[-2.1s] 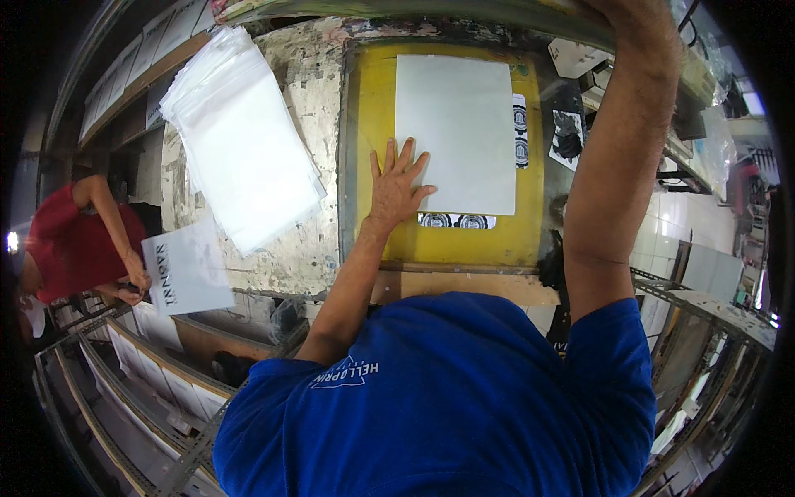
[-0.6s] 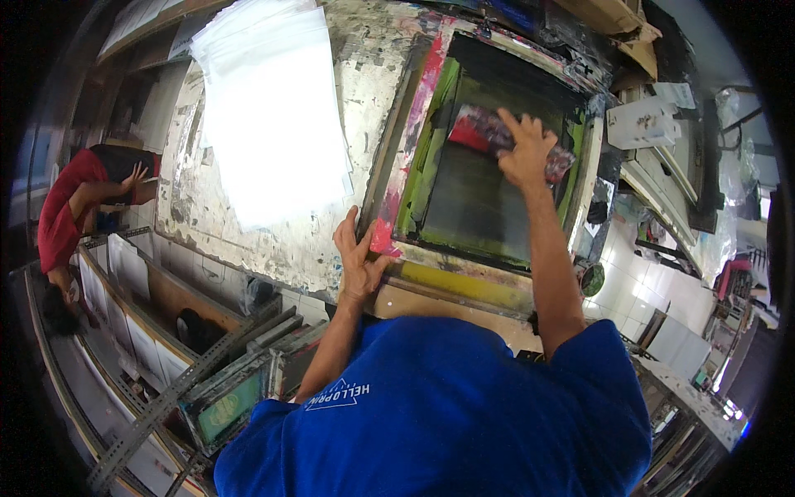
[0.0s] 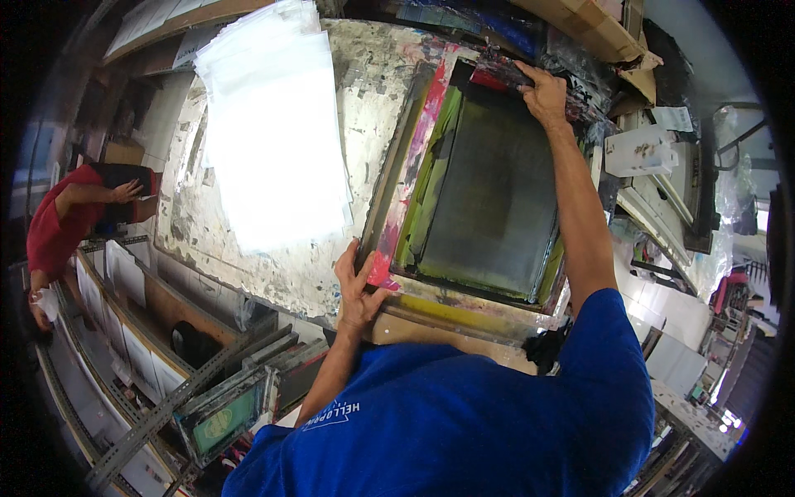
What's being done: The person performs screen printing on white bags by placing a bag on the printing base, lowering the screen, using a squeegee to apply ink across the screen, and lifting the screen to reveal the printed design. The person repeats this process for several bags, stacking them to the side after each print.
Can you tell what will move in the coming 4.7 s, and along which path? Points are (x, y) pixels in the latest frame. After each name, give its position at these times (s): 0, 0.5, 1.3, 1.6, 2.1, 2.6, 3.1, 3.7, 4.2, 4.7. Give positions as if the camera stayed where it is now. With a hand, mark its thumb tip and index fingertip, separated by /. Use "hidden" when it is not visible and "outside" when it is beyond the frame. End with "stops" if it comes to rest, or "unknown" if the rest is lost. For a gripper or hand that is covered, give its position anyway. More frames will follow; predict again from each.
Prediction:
wooden screen printing frame: (482, 184) (497, 193) (640, 130) (670, 142) (634, 95) (595, 82) (606, 90) (627, 112) (657, 149) (637, 170)
red ink-stained squeegee: (528, 89) (528, 173) hidden hidden hidden hidden hidden hidden hidden hidden
white plastic bag: hidden hidden (575, 266) (567, 235) (474, 210) (157, 314) stops
white plastic bag: hidden hidden hidden hidden hidden hidden (319, 146) (448, 167) (498, 196) (499, 205)
left hand: (398, 288)/(375, 252) (397, 286)/(373, 250) (456, 98)/(447, 76) (468, 105)/(464, 99) (319, 125)/(318, 124) (195, 210)/(185, 217) (369, 193)/(364, 179) (479, 231)/(487, 198) (513, 267)/(528, 240) (503, 261)/(518, 231)
right hand: (524, 88)/(518, 60) (538, 186)/(547, 139) (707, 128)/(685, 39) (734, 134)/(688, 53) (716, 82)/(689, 21) (702, 88)/(685, 19) (702, 84)/(687, 17) (708, 75)/(694, 25) (730, 103)/(695, 34) (731, 117)/(700, 43)

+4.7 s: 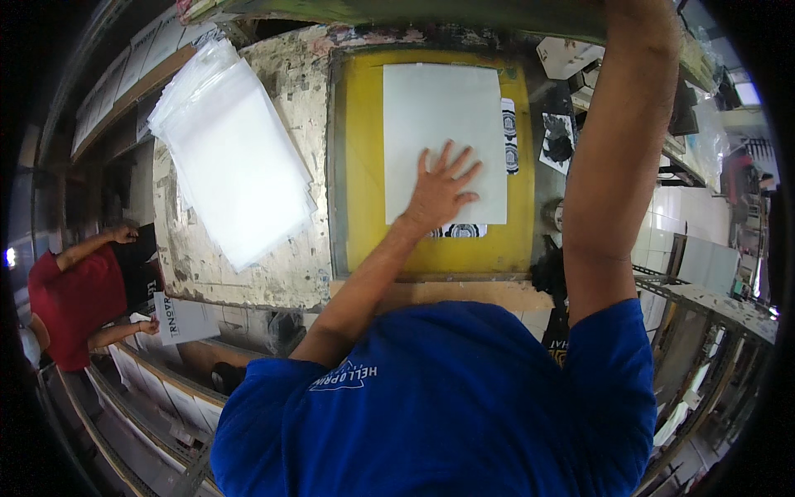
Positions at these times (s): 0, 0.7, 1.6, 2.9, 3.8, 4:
wooden screen printing frame: (447, 12) (428, 133) (425, 135) (432, 88) outside outside
red ink-stained squeegee: hidden (438, 204) (441, 63) (469, 47) hidden hidden
white plastic bag: (443, 144) hidden hidden (428, 197) (438, 141) (415, 136)
left hand: (473, 198)/(476, 164) (376, 253)/(338, 214) (380, 259)/(347, 228) (288, 134)/(243, 114) (366, 71)/(362, 70) (316, 92)/(314, 92)
right hand: outside (443, 209)/(426, 173) (439, 71)/(422, 36) (477, 67)/outside outside outside

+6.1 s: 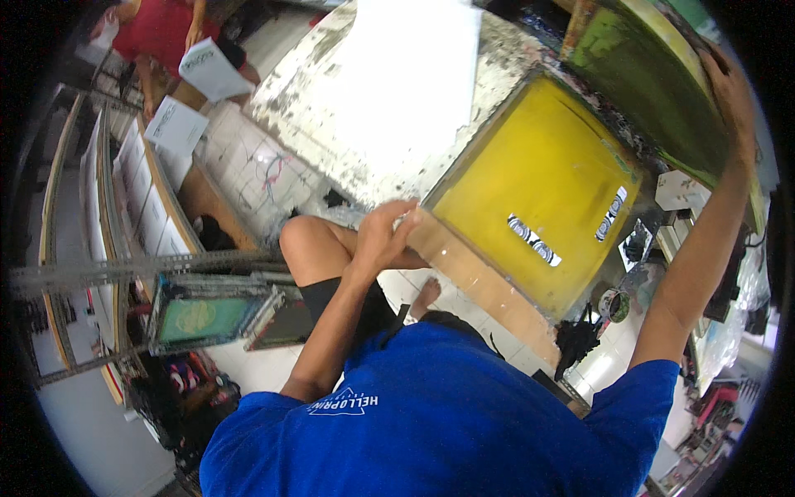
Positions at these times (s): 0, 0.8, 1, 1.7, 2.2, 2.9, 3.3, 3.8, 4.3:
wooden screen printing frame: hidden (670, 72) (673, 77) (673, 101) (675, 117) (570, 172) stops
red ink-stained squeegee: hidden hidden hidden hidden hidden (551, 232) (581, 171) (607, 118) (602, 149)
white plastic bag: hidden (445, 53) (501, 94) (583, 178) (600, 173) hidden hidden hidden hidden
left hand: (415, 219)/(415, 205) (444, 120)/(440, 116) (486, 157)/(479, 146) (550, 223)/(568, 191) (563, 210)/(578, 168) (471, 222)/(463, 173) (468, 226)/(459, 181) stops

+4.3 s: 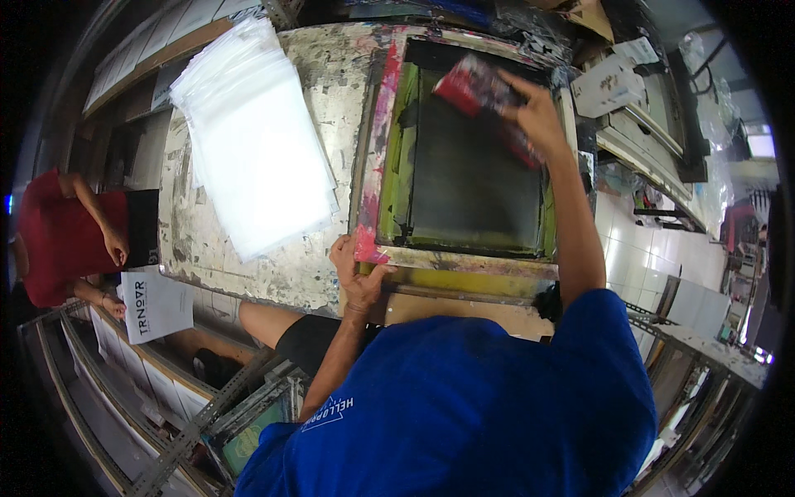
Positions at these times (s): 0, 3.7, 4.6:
red ink-stained squeegee: (494, 109) hidden (474, 226)
left hand: (397, 265)/(366, 235) (500, 244)/(514, 217) (391, 259)/(365, 226)

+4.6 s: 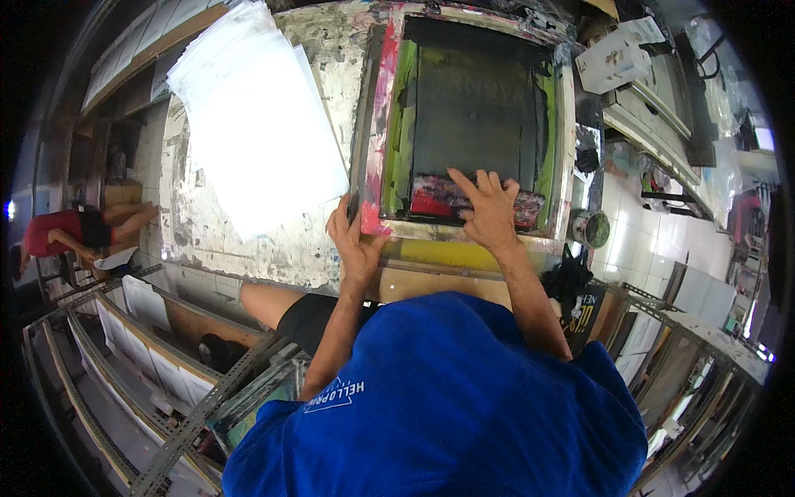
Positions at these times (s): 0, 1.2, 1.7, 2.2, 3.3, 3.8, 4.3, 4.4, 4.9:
wooden screen printing frame: (472, 127) (470, 126) (491, 111) outside outside outside (536, 7) (552, 9) (553, 21)
red ink-stained squeegee: (477, 201) (496, 27) (508, 170) hidden hidden hidden hidden hidden hidden
white plastic bag: hidden hidden hidden (521, 119) (279, 154) (212, 195) stops
white plastic bag: hidden hidden hidden hidden hidden hidden (442, 119) (464, 122) (475, 138)
left hand: (392, 236)/(365, 203) (395, 245)/(364, 211) (372, 202)/(329, 177) (406, 51)/(387, 36) (199, 180)/(199, 183) (322, 174)/(310, 159) (485, 192)/(496, 168) (497, 199)/(511, 177) (505, 221)/(522, 198)
right hand: (469, 211)/(456, 169) (493, 29)/(487, 3) (515, 183)/(492, 123) outside unknown

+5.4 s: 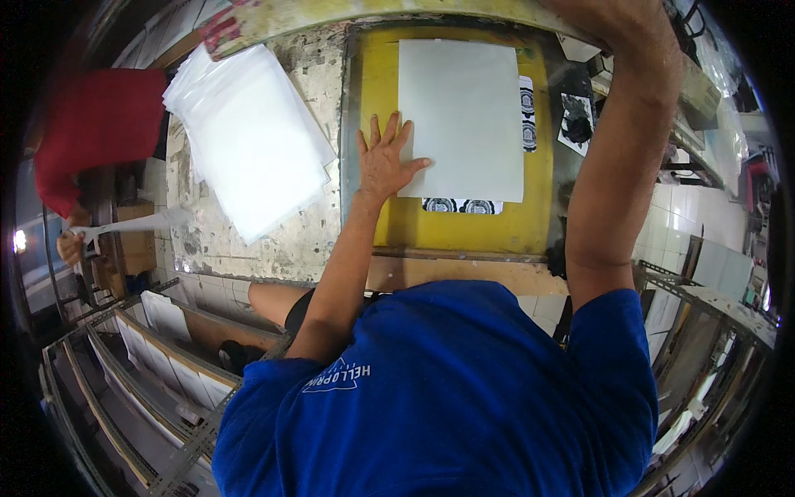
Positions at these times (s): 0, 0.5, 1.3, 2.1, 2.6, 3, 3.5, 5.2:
wooden screen printing frame: (435, 12) (447, 86) (449, 108) (452, 106) (455, 91) outside outside hidden
red ink-stained squeegee: hidden (457, 97) (465, 84) (457, 46) (483, 169) outside outside hidden
white plastic bag: (461, 121) (441, 191) (441, 191) (441, 191) (441, 191) (441, 191) (458, 104) (188, 254)
left hand: (430, 162)/(408, 120) (385, 195)/(329, 139) (393, 230)/(359, 199) (392, 230)/(357, 201) (364, 194)/(324, 176) (377, 48)/(360, 38) (392, 45)/(386, 46) (442, 160)/(446, 138)
right hand: outside (469, 119)/(437, 63) (461, 92)/(443, 54) (449, 49)/(430, 31) (465, 198)/(445, 145) outside outside unknown

